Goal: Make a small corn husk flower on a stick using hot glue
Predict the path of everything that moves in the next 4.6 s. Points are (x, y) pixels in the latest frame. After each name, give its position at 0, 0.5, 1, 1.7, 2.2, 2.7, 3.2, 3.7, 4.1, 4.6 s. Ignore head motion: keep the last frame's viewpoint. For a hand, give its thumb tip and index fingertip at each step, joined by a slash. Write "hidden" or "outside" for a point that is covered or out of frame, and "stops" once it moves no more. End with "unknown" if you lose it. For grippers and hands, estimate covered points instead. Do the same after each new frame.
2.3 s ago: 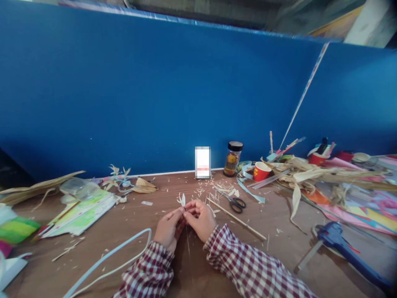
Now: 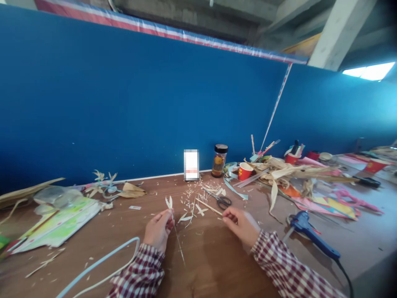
corn husk flower on a thin stick: (172, 215) (172, 215) (171, 215) (171, 213) (171, 215) (172, 215) (173, 214) (180, 213) (182, 215) (184, 215)
blue hot glue gun: (306, 227) (306, 227) (306, 227) (307, 224) (303, 213) (319, 199) (239, 190) (198, 196) stops
left hand: (172, 210)/(173, 210) (171, 211)/(173, 210) (170, 210)/(171, 210) (172, 213)/(173, 210) (172, 211)/(174, 210) (173, 211)/(174, 209) (173, 210)/(175, 209) (181, 211)/(181, 211) (182, 212)/(184, 214) (185, 215)/(187, 217)
right hand: (225, 218)/(223, 219) (229, 223)/(228, 223) (226, 233)/(224, 231) (317, 238)/(316, 234) (321, 228)/(318, 219) (327, 212)/(321, 205) (232, 199)/(231, 201) (182, 210)/(190, 210) stops

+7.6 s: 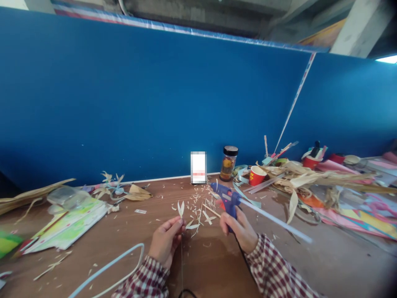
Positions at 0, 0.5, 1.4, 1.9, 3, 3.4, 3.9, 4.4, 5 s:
blue hot glue gun: (228, 199) (211, 217) (208, 221) stops
right hand: (224, 211)/(218, 202) (213, 227)/(204, 223) (213, 227)/(203, 234) stops

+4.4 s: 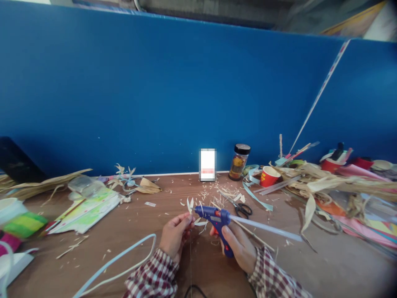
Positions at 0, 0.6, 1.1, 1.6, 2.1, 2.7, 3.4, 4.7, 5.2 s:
blue hot glue gun: (218, 219) (216, 221) (217, 220) (219, 219) (211, 219) (206, 177) (274, 220) (286, 250) (286, 250)
small corn husk petal: hidden hidden hidden hidden hidden (219, 218) (219, 218) (214, 213) (200, 210)
right hand: (224, 227)/(213, 231) (222, 228)/(212, 234) (222, 228)/(212, 233) (224, 227)/(214, 231) (217, 228)/(211, 219) (217, 187)/(206, 184) (276, 229)/(273, 217) (220, 216)/(217, 217) (201, 209)/(202, 208)

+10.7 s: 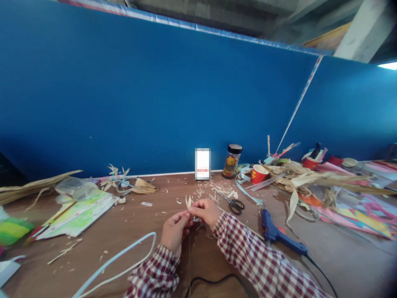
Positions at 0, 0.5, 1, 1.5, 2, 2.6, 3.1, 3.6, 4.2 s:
corn husk flower on a thin stick: (189, 213) (189, 213) (190, 212) (188, 211) (191, 210) (195, 209) (201, 209) (206, 208) (215, 204)
small corn husk petal: (190, 202) (191, 201) (192, 201) (189, 201) (193, 199) (196, 197) (202, 197) (207, 196) (216, 192)
left hand: (193, 213)/(192, 212) (192, 213)/(192, 212) (192, 213)/(192, 213) (191, 211)/(191, 210) (192, 211)/(194, 210) (192, 213)/(194, 209) (187, 210)/(188, 210) (176, 205)/(175, 209) (145, 199)/(144, 199)
right hand: (189, 208)/(190, 210) (188, 209)/(189, 212) (188, 208)/(189, 213) (189, 206)/(188, 209) (191, 205)/(192, 209) (194, 204)/(196, 209) (199, 204)/(201, 207) (204, 202)/(206, 206) (213, 197)/(216, 200)

